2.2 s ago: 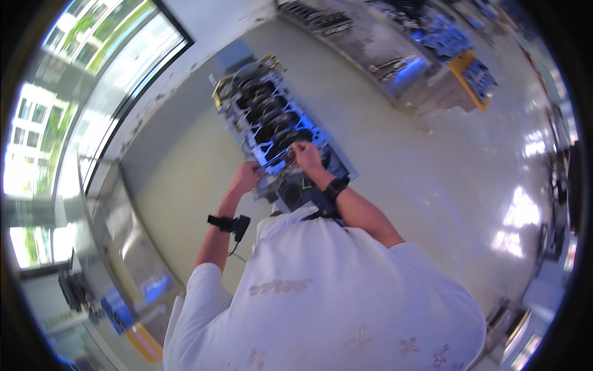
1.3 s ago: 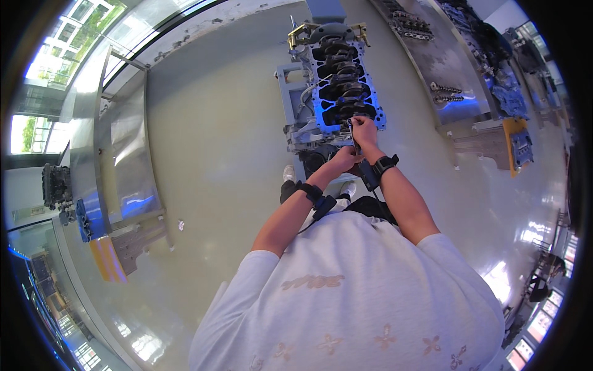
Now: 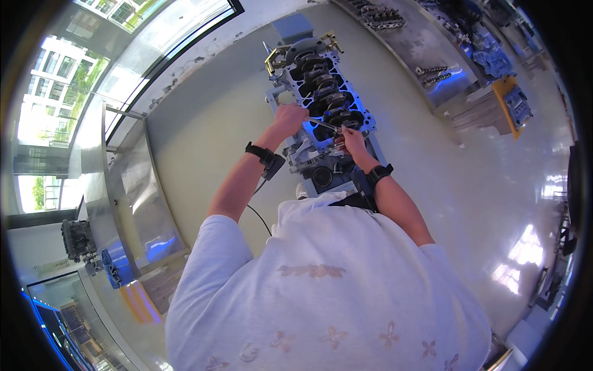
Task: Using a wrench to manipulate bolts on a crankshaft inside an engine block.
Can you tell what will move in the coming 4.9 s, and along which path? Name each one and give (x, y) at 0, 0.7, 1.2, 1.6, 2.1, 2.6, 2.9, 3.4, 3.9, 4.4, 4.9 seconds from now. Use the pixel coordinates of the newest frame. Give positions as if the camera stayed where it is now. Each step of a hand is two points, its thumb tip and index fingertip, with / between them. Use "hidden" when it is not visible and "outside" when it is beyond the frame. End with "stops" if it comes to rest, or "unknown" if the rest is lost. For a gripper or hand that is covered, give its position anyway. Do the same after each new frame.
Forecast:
silver combination wrench: (318, 122) (342, 156) (341, 161) (332, 159) (319, 107) (335, 156) (343, 161) (326, 154) (317, 126) (323, 134) (350, 162)
left hand: (308, 119)/(307, 118) (347, 169)/(347, 171) (346, 171)/(345, 172) (333, 171)/(332, 175) (310, 106)/(308, 105) (340, 162)/(339, 168) (351, 164)/(352, 168) (321, 164)/(320, 171) (307, 119)/(305, 118) (311, 143)/(311, 146) (358, 170)/(357, 170)
right hand: (344, 130)/(340, 132) (333, 130)/(334, 130) (341, 131)/(344, 134) (344, 136)/(343, 135) (351, 131)/(345, 133) (335, 121)/(332, 127) (333, 131)/(333, 130) (338, 134)/(338, 134) (339, 134)/(339, 134) (344, 117)/(342, 119) (337, 131)/(338, 132)

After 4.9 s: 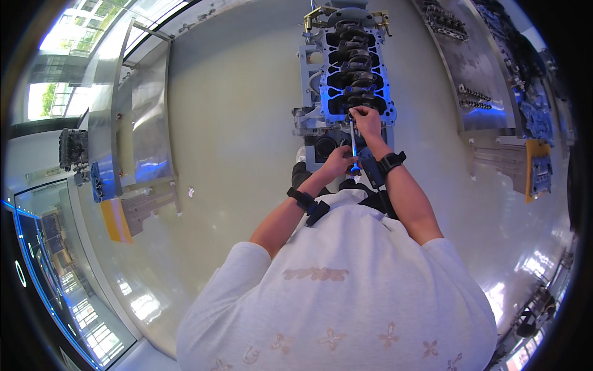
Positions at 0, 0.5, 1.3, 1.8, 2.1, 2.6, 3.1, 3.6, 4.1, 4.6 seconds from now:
silver combination wrench: (353, 145) (331, 125) (333, 120) (351, 144) (332, 125) (337, 99) (343, 145) (337, 133) (337, 103) (335, 138)
left hand: (357, 157)/(356, 156) (316, 129)/(314, 132) (320, 124)/(318, 129) (355, 152)/(357, 153) (319, 131)/(316, 137) (324, 88)/(325, 88) (344, 157)/(343, 157) (331, 143)/(329, 148) (326, 96)/(320, 96) (331, 147)/(329, 150)
right hand: (352, 109)/(353, 110) (356, 113)/(358, 116) (359, 106)/(358, 109) (352, 109)/(357, 111) (357, 114)/(359, 119) (359, 116)/(357, 116) (353, 112)/(355, 112) (354, 112)/(356, 115) (358, 117)/(358, 121) (355, 111)/(356, 113)

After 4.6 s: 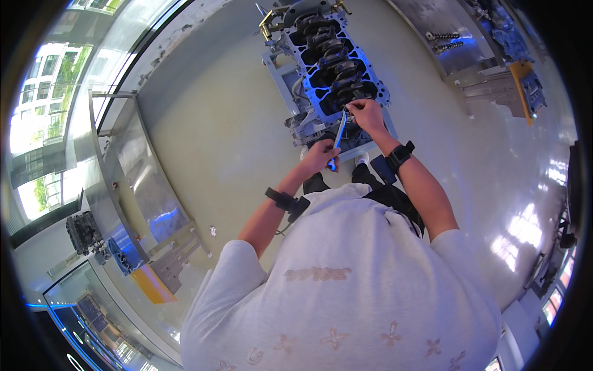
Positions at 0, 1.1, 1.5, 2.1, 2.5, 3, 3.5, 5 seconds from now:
silver combination wrench: (339, 138) (319, 104) (326, 116) (341, 138) (362, 137) (357, 138) (328, 104) (334, 127)
left hand: (339, 149)/(337, 152) (308, 104)/(302, 101) (313, 124)/(313, 126) (346, 147)/(345, 147) (368, 147)/(366, 148) (365, 148)/(364, 153) (316, 102)/(312, 99) (330, 139)/(328, 140)

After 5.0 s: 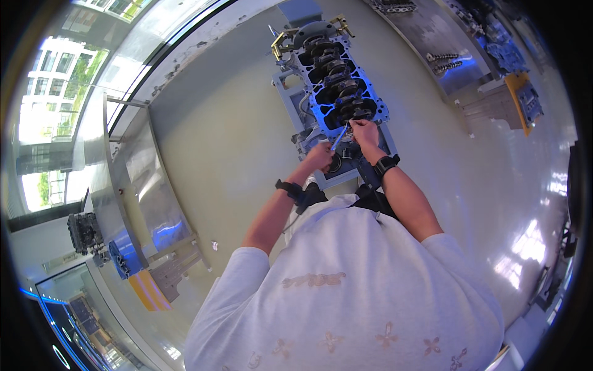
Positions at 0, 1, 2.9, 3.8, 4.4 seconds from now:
silver combination wrench: (338, 141) (350, 150) (356, 153) (331, 116) (345, 147)
left hand: (334, 152)/(332, 153) (354, 156)/(354, 157) (360, 162)/(360, 162) (319, 114)/(321, 113) (342, 155)/(344, 157)

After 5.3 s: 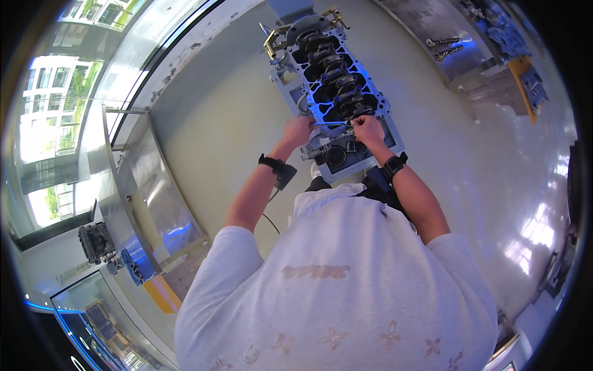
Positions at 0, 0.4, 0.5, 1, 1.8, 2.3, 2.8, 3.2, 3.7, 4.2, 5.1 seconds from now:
silver combination wrench: (330, 123) (329, 111) (329, 118) (352, 147) (325, 114) (330, 133) (353, 149) (330, 133) (329, 114) (341, 147) (332, 123)
left hand: (317, 130)/(315, 130) (316, 109)/(314, 107) (315, 119)/(313, 117) (358, 156)/(357, 157) (316, 112)/(315, 108) (318, 137)/(316, 136) (357, 154)/(359, 156) (321, 144)/(321, 147) (315, 109)/(316, 110) (341, 154)/(344, 157) (317, 123)/(316, 122)
right hand: (353, 122)/(355, 125) (351, 116)/(351, 119) (351, 113)/(351, 115) (344, 118)/(348, 117) (351, 121)/(354, 125) (351, 115)/(353, 115) (346, 117)/(347, 116) (351, 119)/(352, 118) (354, 122)/(354, 122) (346, 116)/(346, 115) (355, 119)/(355, 119)

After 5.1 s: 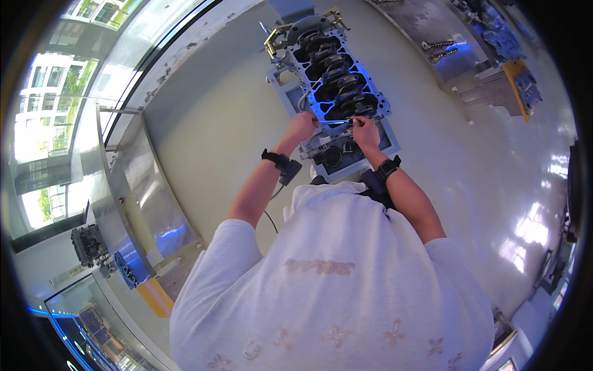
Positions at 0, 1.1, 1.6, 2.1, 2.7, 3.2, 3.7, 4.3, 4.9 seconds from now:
silver combination wrench: (332, 122) (349, 145) (335, 131) (331, 115) (352, 147) (338, 138) (331, 114) (352, 147) (341, 145)
left hand: (317, 122)/(316, 122) (355, 149)/(354, 153) (325, 138)/(323, 138) (320, 112)/(318, 111) (355, 151)/(356, 156) (333, 146)/(332, 152) (320, 110)/(316, 107) (356, 150)/(355, 152) (342, 149)/(342, 154)

